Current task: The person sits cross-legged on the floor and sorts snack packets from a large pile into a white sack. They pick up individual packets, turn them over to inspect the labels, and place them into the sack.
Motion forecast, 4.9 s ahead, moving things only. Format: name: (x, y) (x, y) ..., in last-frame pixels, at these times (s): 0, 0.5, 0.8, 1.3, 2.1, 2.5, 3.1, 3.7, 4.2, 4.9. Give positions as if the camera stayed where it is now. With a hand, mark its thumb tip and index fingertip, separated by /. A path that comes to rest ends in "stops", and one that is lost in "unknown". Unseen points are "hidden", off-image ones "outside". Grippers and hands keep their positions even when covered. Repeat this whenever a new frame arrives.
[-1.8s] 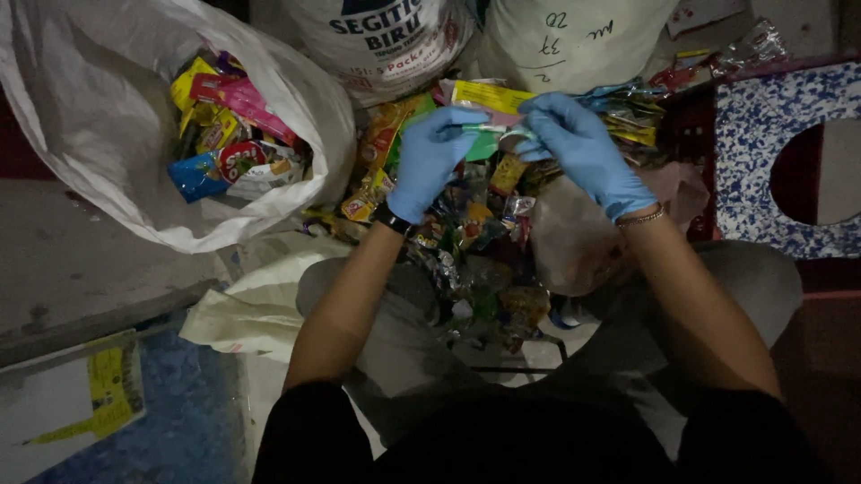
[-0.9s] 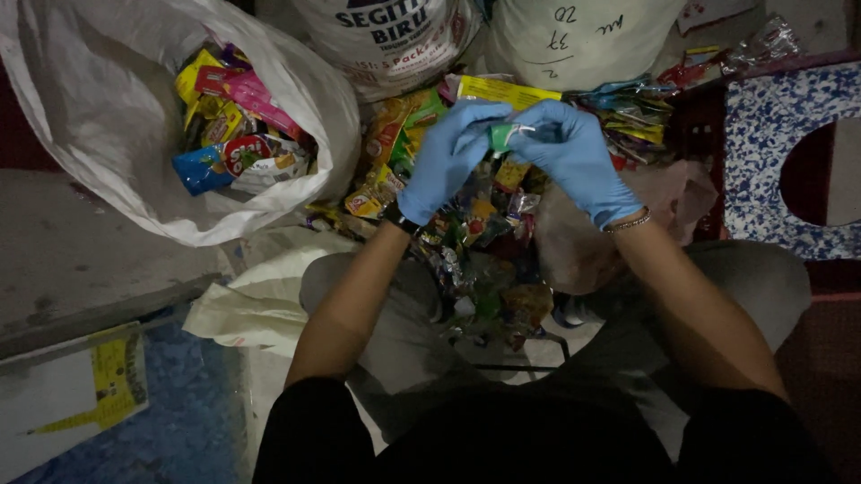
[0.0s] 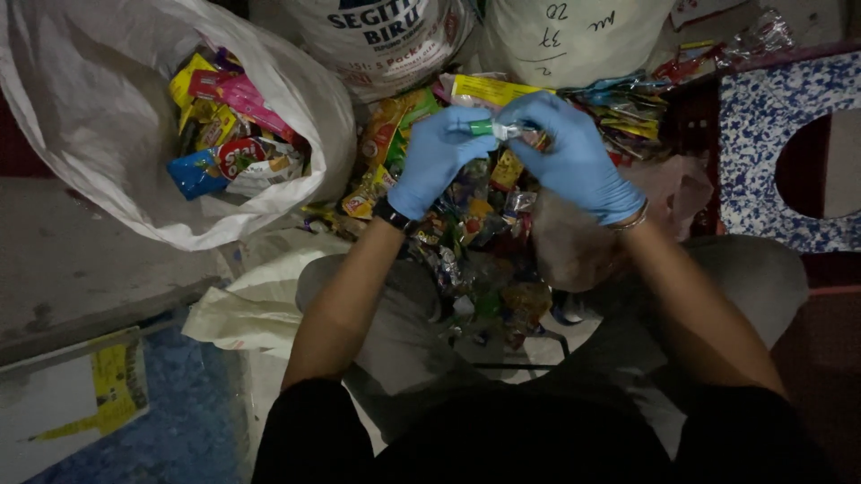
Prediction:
small green and silver wrapper: (490, 128) (269, 97) (254, 131) (230, 185) stops
red and yellow striped snack packet: hidden hidden hidden hidden (520, 132) (497, 89) (552, 88) (499, 99) (494, 112) (505, 153)
silver foil wrapper: hidden hidden hidden hidden (463, 130) (501, 143) (481, 99) (471, 124) hidden hidden
left hand: (493, 142)/(484, 115) (290, 75)/(282, 63) (264, 117)/(220, 84) (453, 136)/(459, 131) (459, 136)/(457, 136) (490, 114)/(480, 90) (484, 139)/(485, 122) (479, 155)/(485, 139) (493, 148)/(483, 132) (487, 150)/(483, 143)
right hand: (509, 136)/(503, 120) (536, 127)/(529, 114) (568, 120)/(562, 104) (508, 187)/(511, 175) (544, 154)/(534, 151) (545, 130)/(537, 125) (578, 132)/(574, 114) (533, 136)/(536, 122) (507, 153)/(517, 153) (522, 137)/(519, 139)

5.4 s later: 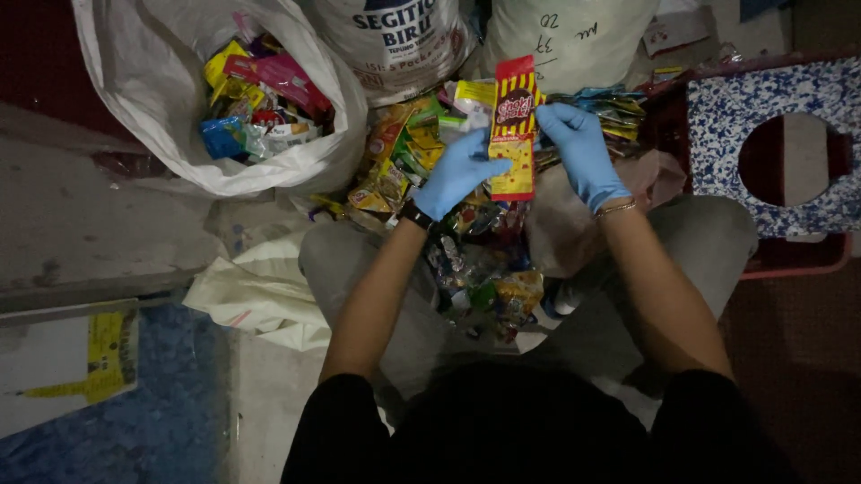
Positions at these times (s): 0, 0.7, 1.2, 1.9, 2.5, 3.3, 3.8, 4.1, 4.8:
red and yellow striped snack packet: (513, 129) (504, 135) (514, 128) (513, 143) (501, 144) (510, 150) (492, 130) (496, 131) (510, 136)
left hand: (512, 164)/(503, 132) (498, 160)/(497, 155) (509, 162)/(504, 157) (514, 154)/(499, 149) (497, 141)/(491, 133) (484, 132)/(493, 121) (479, 133)/(469, 128) (486, 134)/(473, 131) (500, 155)/(498, 149)
right hand: (537, 112)/(534, 116) (519, 130)/(526, 127) (535, 117)/(536, 123) (529, 123)/(524, 99) (509, 142)/(509, 141) (520, 142)/(509, 138) (538, 124)/(537, 105) (519, 127)/(524, 112) (519, 133)/(515, 117)

